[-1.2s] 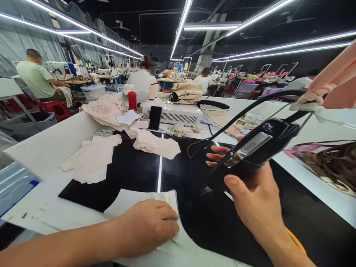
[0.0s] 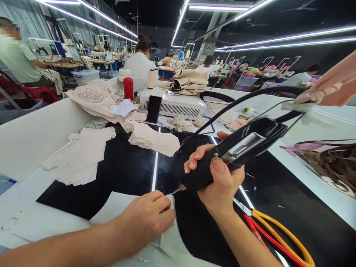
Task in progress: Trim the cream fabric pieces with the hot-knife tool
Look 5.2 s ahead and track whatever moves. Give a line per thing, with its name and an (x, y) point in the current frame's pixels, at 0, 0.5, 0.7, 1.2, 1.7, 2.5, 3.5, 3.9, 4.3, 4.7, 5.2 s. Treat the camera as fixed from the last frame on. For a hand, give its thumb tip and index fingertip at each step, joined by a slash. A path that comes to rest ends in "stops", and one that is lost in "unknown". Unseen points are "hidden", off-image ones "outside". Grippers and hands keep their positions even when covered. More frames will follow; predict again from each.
black hot-knife tool: (235, 152) (235, 154) (236, 155) (236, 155) (236, 155) (236, 156) (237, 155) (231, 157) (230, 157) (249, 157) (281, 186)
curved cream fabric piece: (149, 219) (149, 219) (147, 220) (147, 222) (148, 221) (148, 221) (148, 221) (148, 221) (148, 221) (139, 213) (119, 190)
left hand: (168, 210)/(162, 223) (170, 211)/(162, 224) (171, 215)/(162, 224) (166, 212)/(164, 220) (165, 210)/(165, 218) (166, 209)/(165, 218) (165, 213)/(164, 220) (166, 211)/(164, 218) (165, 211)/(164, 219) (162, 203)/(163, 203) (155, 205)/(159, 204)
right hand: (209, 155)/(214, 139) (210, 159)/(212, 144) (207, 159)/(210, 143) (208, 159)/(212, 147) (204, 161)/(212, 142) (202, 161)/(214, 141) (202, 161)/(214, 140) (196, 163)/(208, 142) (194, 161)/(207, 143) (198, 162)/(220, 153) (232, 191)/(240, 162)

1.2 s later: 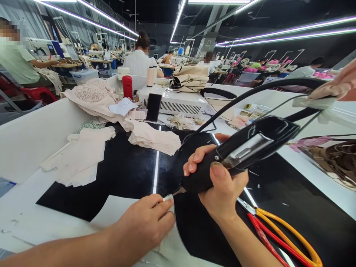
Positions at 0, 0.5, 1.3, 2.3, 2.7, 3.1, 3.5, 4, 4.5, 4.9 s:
black hot-knife tool: (240, 153) (240, 153) (239, 154) (241, 154) (235, 155) (233, 156) (254, 155) (290, 186) (294, 197) (282, 196)
curved cream fabric piece: (149, 222) (150, 221) (149, 220) (149, 220) (150, 220) (150, 221) (141, 213) (120, 190) stops
left hand: (167, 212)/(166, 220) (166, 210)/(167, 218) (167, 208)/(167, 218) (166, 212)/(166, 219) (167, 211)/(166, 217) (167, 210)/(166, 218) (163, 202)/(165, 202) (156, 205)/(161, 204) (167, 210)/(168, 216) (168, 212)/(169, 217)
right hand: (210, 158)/(214, 145) (206, 160)/(214, 140) (204, 160)/(216, 138) (204, 160)/(216, 138) (198, 163)/(210, 141) (195, 160)/(209, 141) (199, 162)/(222, 151) (236, 192)/(245, 161) (240, 203)/(242, 184) (221, 200)/(235, 179)

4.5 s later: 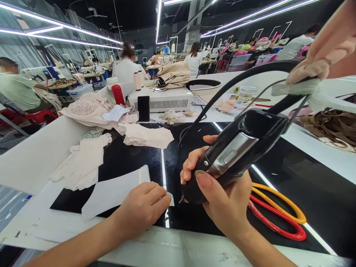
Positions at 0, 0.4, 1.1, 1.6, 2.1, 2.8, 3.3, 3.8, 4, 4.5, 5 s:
black hot-knife tool: (235, 156) (227, 157) (226, 155) (224, 154) (224, 156) (223, 157) (228, 157) (226, 158) (225, 158) (222, 158) (210, 147)
left hand: (164, 197)/(167, 204) (167, 199)/(169, 205) (168, 200)/(167, 209) (169, 201)/(169, 212) (171, 202)/(171, 211) (170, 198)/(171, 202) (157, 197)/(160, 202) (154, 195)/(158, 200) (153, 194)/(156, 201) (151, 194)/(155, 202) (154, 198)/(158, 205)
right hand: (194, 167)/(206, 156) (182, 169)/(201, 154) (188, 164)/(199, 158) (186, 164)/(198, 158) (184, 163)/(199, 155) (185, 165)/(199, 158) (188, 168)/(202, 145) (187, 170)/(200, 146) (187, 169)/(200, 145) (184, 168)/(197, 146) (174, 157)/(191, 137)

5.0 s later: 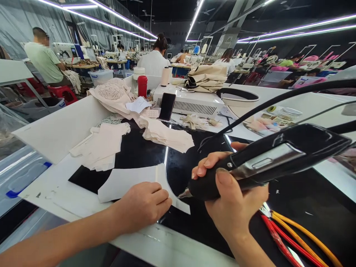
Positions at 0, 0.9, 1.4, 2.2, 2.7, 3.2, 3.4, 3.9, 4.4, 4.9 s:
black hot-knife tool: (261, 163) (269, 165) (273, 168) (278, 174) (279, 176) (268, 165) (266, 154) (258, 156) (239, 152) (224, 148)
curved cream fabric piece: (135, 180) (134, 179) (134, 177) (134, 177) (134, 176) (148, 176) (155, 180) (155, 205) (150, 202) (148, 200)
left hand: (164, 194)/(166, 202) (163, 194)/(164, 203) (161, 192)/(161, 201) (161, 192)/(162, 199) (159, 192)/(162, 199) (156, 182)/(158, 186) (147, 180)/(153, 186) (167, 190)/(174, 186) (168, 199)/(172, 186) (165, 198)/(172, 184)
right hand: (213, 163)/(231, 146) (214, 163)/(235, 147) (218, 164)/(237, 148) (221, 171)/(240, 154) (221, 175)/(238, 156) (221, 162)/(241, 148) (227, 150)/(238, 146) (217, 154)/(229, 150) (208, 150)/(217, 150) (196, 148)/(207, 146)

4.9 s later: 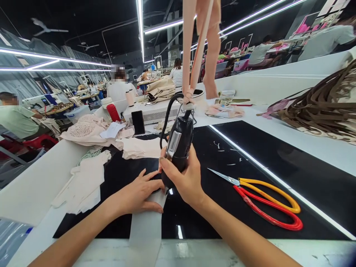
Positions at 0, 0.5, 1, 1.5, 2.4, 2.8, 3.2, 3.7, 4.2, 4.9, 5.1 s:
black hot-knife tool: (178, 147) (183, 145) (184, 148) (184, 150) (184, 154) (183, 155) (182, 155) (190, 154) (196, 162) (199, 168) (188, 155)
curved cream fabric piece: (147, 225) (147, 225) (147, 225) (147, 226) (148, 225) (148, 225) (149, 226) (146, 212) (148, 211) (148, 219) (147, 221)
left hand: (163, 214)/(166, 195) (162, 216)/(163, 196) (163, 216)/(168, 196) (164, 214)/(169, 194) (164, 218)/(170, 191) (164, 216)/(171, 189) (164, 215)/(169, 188) (138, 205)/(152, 208) (152, 188)/(162, 188) (153, 195)/(155, 198) (152, 196)/(155, 200)
right hand: (158, 156)/(168, 150) (162, 154)/(173, 148) (162, 157)/(170, 153) (161, 159)/(170, 153) (159, 163)/(168, 155) (159, 164)/(169, 155) (159, 163)/(168, 154) (162, 163)/(175, 152) (170, 173)/(177, 155) (179, 174)/(187, 155) (167, 159)/(179, 144)

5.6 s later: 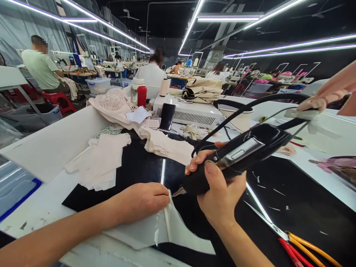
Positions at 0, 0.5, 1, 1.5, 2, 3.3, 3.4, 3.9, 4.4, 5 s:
black hot-knife tool: (238, 156) (234, 158) (246, 167) (245, 169) (259, 177) (345, 234) (350, 240) (352, 242) (303, 213) (286, 199)
curved cream fabric piece: (151, 223) (150, 224) (149, 224) (148, 224) (149, 227) (148, 216) (147, 216) (147, 214) stops
left hand: (166, 202)/(167, 204) (164, 201)/(166, 205) (162, 200)/(166, 206) (161, 199)/(166, 204) (163, 213)/(169, 218) (173, 225)/(178, 233) (175, 230)/(179, 236) (175, 236)/(180, 241) (169, 232)/(179, 238) (167, 229)/(178, 236)
right hand: (202, 156)/(215, 146) (196, 157)/(209, 148) (207, 166)/(221, 155) (207, 168)/(218, 157) (214, 175)/(226, 161) (264, 216)/(275, 195) (267, 223)/(276, 200) (274, 228)/(278, 199) (239, 204)/(248, 185) (230, 195)/(241, 177)

